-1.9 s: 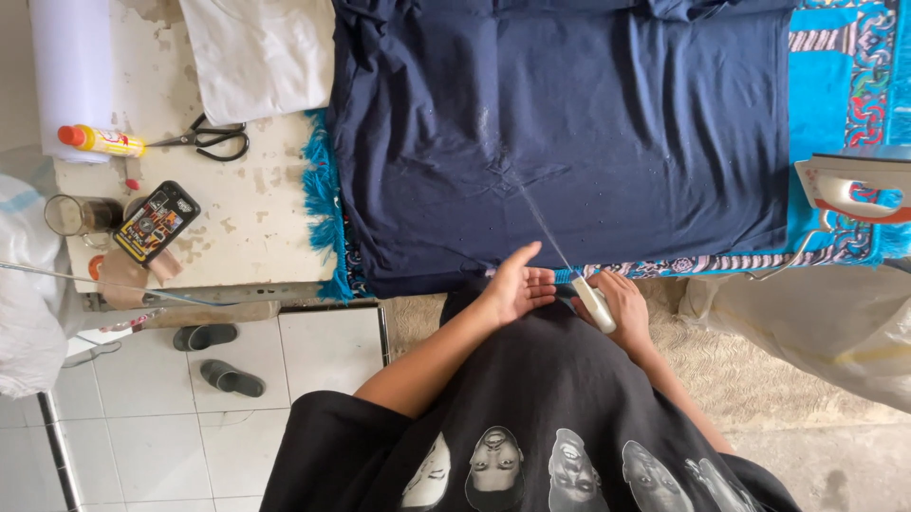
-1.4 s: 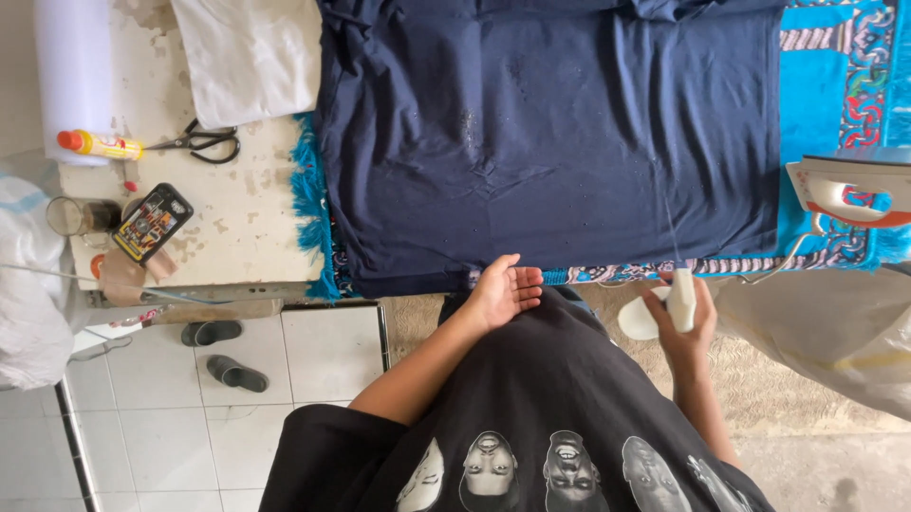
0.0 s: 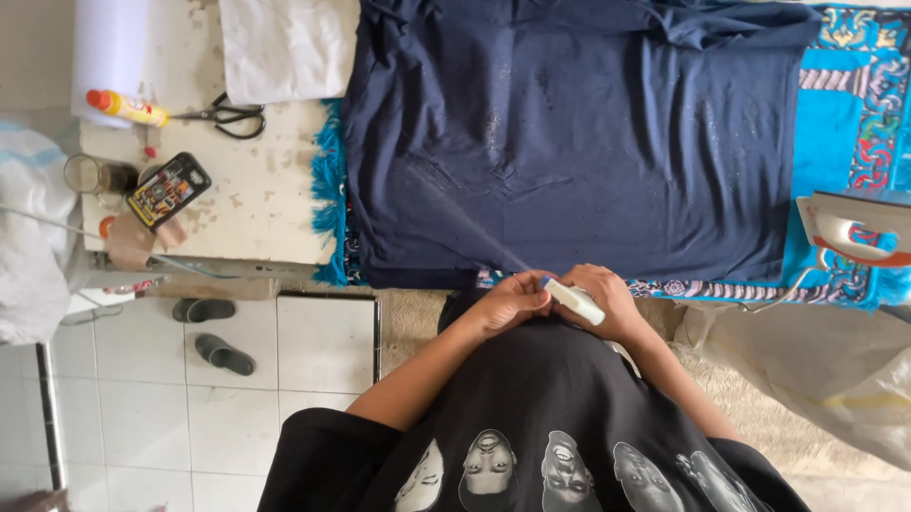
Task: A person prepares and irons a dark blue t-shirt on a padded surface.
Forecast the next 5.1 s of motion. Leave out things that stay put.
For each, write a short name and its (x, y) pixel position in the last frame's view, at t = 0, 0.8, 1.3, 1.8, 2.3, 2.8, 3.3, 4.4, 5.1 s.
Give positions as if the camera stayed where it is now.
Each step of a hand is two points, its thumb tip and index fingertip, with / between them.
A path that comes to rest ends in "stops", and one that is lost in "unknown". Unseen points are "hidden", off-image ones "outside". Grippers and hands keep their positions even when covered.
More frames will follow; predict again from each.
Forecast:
white spray bottle: (576, 304) (691, 352) (630, 313) (636, 313) (649, 329) (634, 320) (623, 317) (656, 330) (645, 312)
left hand: (552, 296)/(556, 275) (558, 298)/(555, 293) (632, 281)/(620, 282) (634, 278)/(637, 270) (604, 304)/(606, 274) (634, 288)/(635, 277) (622, 289)/(624, 278) (517, 278)/(517, 251) (454, 291)/(444, 252)
right hand: (549, 307)/(557, 288) (673, 338)/(691, 331) (607, 302)/(629, 288) (606, 308)/(625, 295) (626, 316)/(639, 307) (604, 316)/(620, 296) (594, 315)/(610, 297) (634, 319)/(650, 307) (621, 299)/(637, 288)

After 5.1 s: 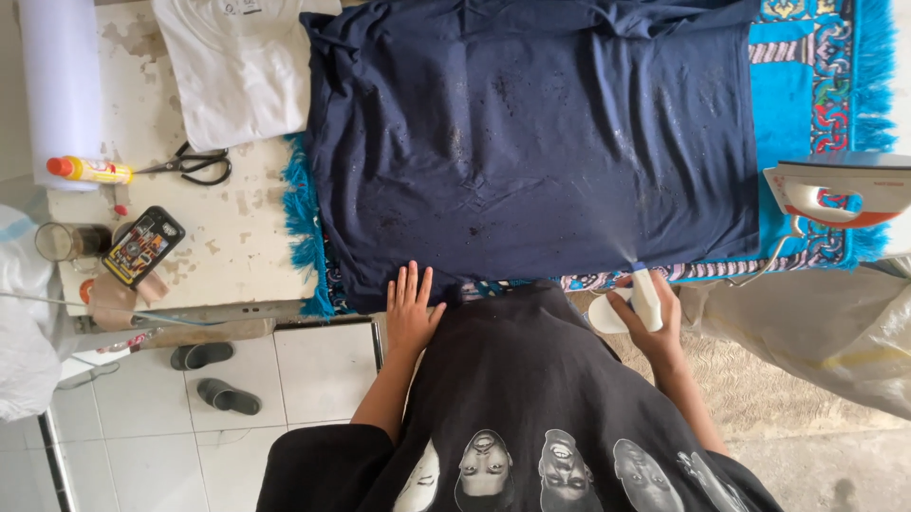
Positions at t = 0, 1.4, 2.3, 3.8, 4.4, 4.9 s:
white spray bottle: (632, 304) (210, 270) (209, 256) stops
white and orange iron: (841, 192) (841, 192) (841, 192) (739, 193) (705, 193) (685, 215)
left hand: (445, 305)/(429, 268) (242, 249)/(193, 255) (403, 277)/(364, 269) (548, 282)/(543, 249) (569, 301)/(582, 267) (568, 298)/(573, 260)
right hand: (606, 295)/(621, 282) (482, 314)/(485, 304) (807, 229)/(878, 225) (748, 171)/(771, 179) (714, 194)/(724, 173) (693, 228)/(694, 203)

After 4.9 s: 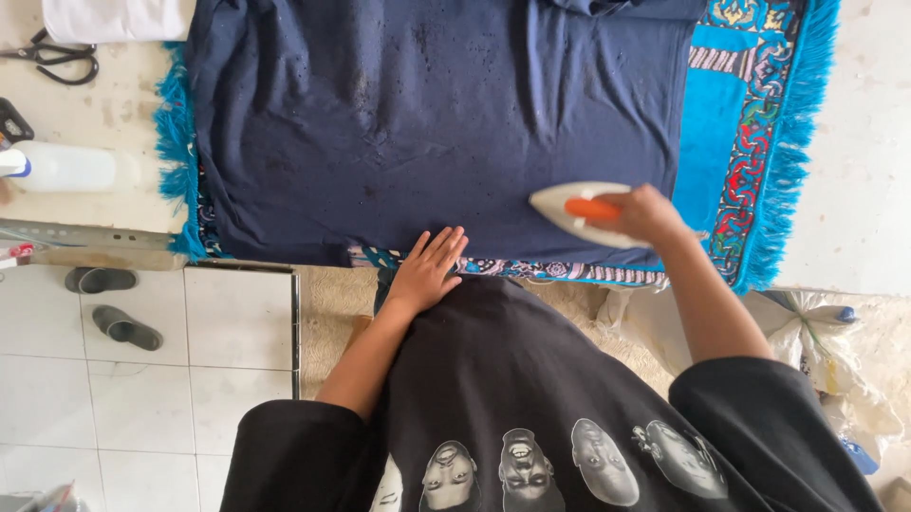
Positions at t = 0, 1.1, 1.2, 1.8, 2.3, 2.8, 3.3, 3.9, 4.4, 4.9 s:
white and orange iron: (595, 213) (585, 241) (584, 230) (579, 180) (578, 167) (573, 189) (583, 167) (603, 201) (671, 139) (591, 233)
left hand: (461, 279)/(470, 240) (442, 263)/(429, 226) (445, 255)/(428, 222) (437, 232)/(423, 194) stops
right hand: (590, 227)/(598, 202) (575, 255)/(587, 233) (576, 239)/(589, 219) (567, 177)/(588, 160) (565, 159)/(590, 150) (560, 190)/(582, 175) (572, 160)/(597, 152) (588, 199)/(614, 188) (669, 121)/(692, 113) (600, 244)/(600, 223)

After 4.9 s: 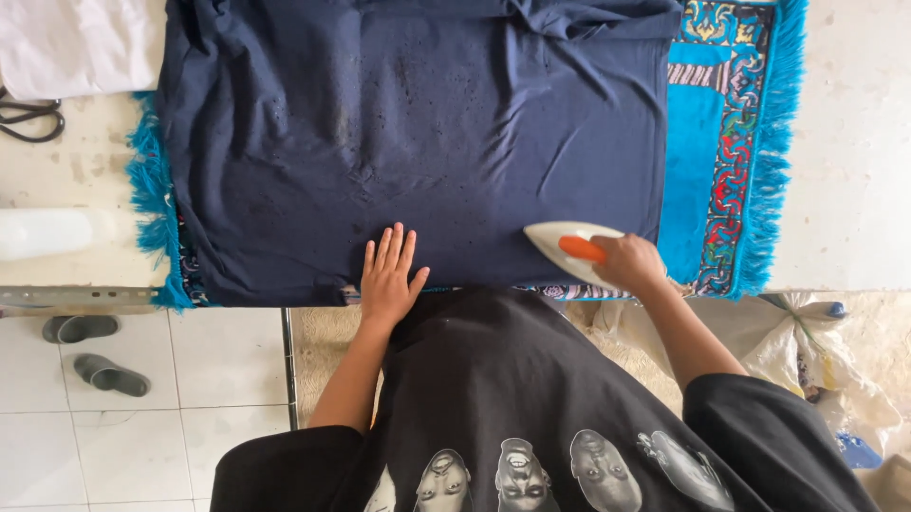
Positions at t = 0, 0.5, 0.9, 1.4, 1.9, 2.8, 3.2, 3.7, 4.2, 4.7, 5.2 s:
white and orange iron: (582, 252) (613, 166) (545, 226) (526, 226) (595, 158) (645, 209) (532, 253) (636, 205) (548, 223) (548, 226) (580, 139)
left hand: (429, 268)/(414, 232) (429, 267)/(416, 230) (446, 225)/(427, 184) (430, 229)/(406, 191) (417, 286)/(386, 250) stops
right hand: (593, 266)/(591, 245) (616, 159)/(625, 150) (536, 207)/(556, 221) (512, 210)/(535, 221) (597, 120)/(611, 139) (660, 175)/(667, 193) (512, 245)/(532, 246) (642, 173)/(653, 184) (539, 206)/(560, 211) (535, 220)/(550, 224) (575, 105)/(588, 124)

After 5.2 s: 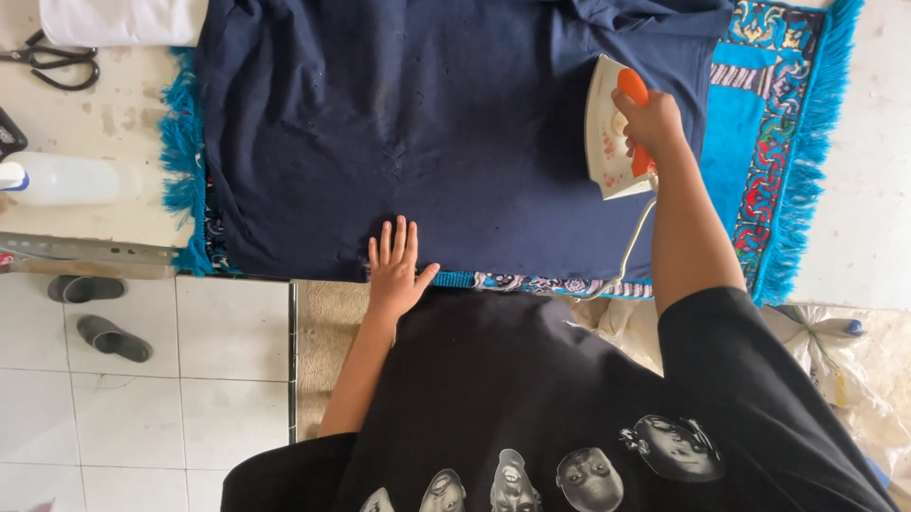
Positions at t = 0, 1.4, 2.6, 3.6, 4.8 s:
white and orange iron: (618, 128) (660, 198) (543, 179) (490, 222) (479, 191)
left hand: (437, 265)/(412, 223) (438, 266)/(414, 224) (434, 268)/(408, 226) (378, 290)/(382, 260) (374, 287)/(382, 264)
right hand: (617, 92)/(627, 114) (668, 193)/(687, 195) (550, 195)/(556, 187) (492, 240)/(496, 220) (484, 197)/(493, 185)

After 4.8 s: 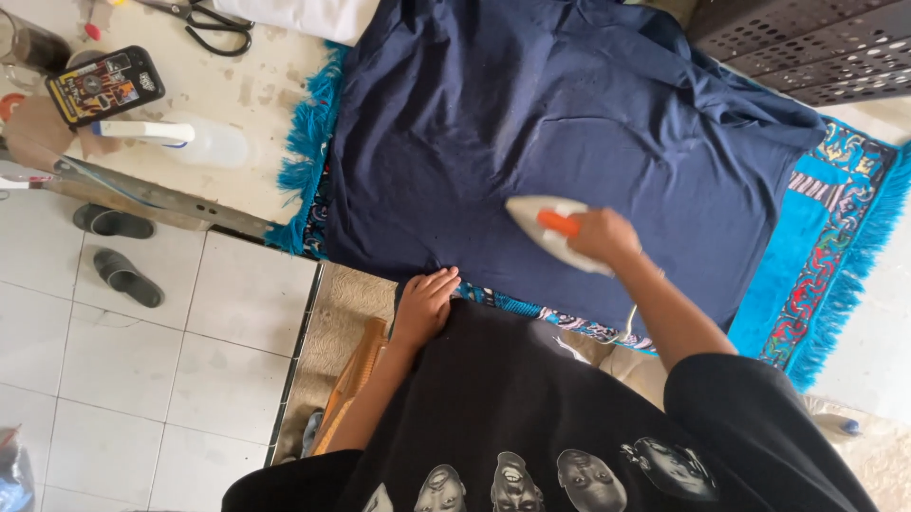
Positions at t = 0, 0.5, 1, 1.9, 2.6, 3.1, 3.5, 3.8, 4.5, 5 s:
white and orange iron: (564, 230) (580, 205) (629, 261) (639, 280) (622, 301) (727, 264) (641, 284) (707, 203) (630, 203) (584, 279)
left hand: (448, 297)/(461, 278) (447, 296)/(460, 279) (505, 281)/(511, 253) (521, 294)/(522, 256) (530, 305)/(535, 263) (528, 305)/(536, 262) (530, 306)/(535, 263) (531, 307)/(535, 262) (518, 305)/(526, 265) (484, 314)/(505, 283)
right hand: (570, 238)/(577, 227) (584, 219)/(593, 208) (633, 268)/(655, 262) (635, 287)/(658, 281) (609, 313)/(627, 299) (733, 241)/(755, 250) (634, 286)/(653, 282) (700, 185)/(721, 190) (624, 203)/(650, 200) (574, 296)/(595, 276)

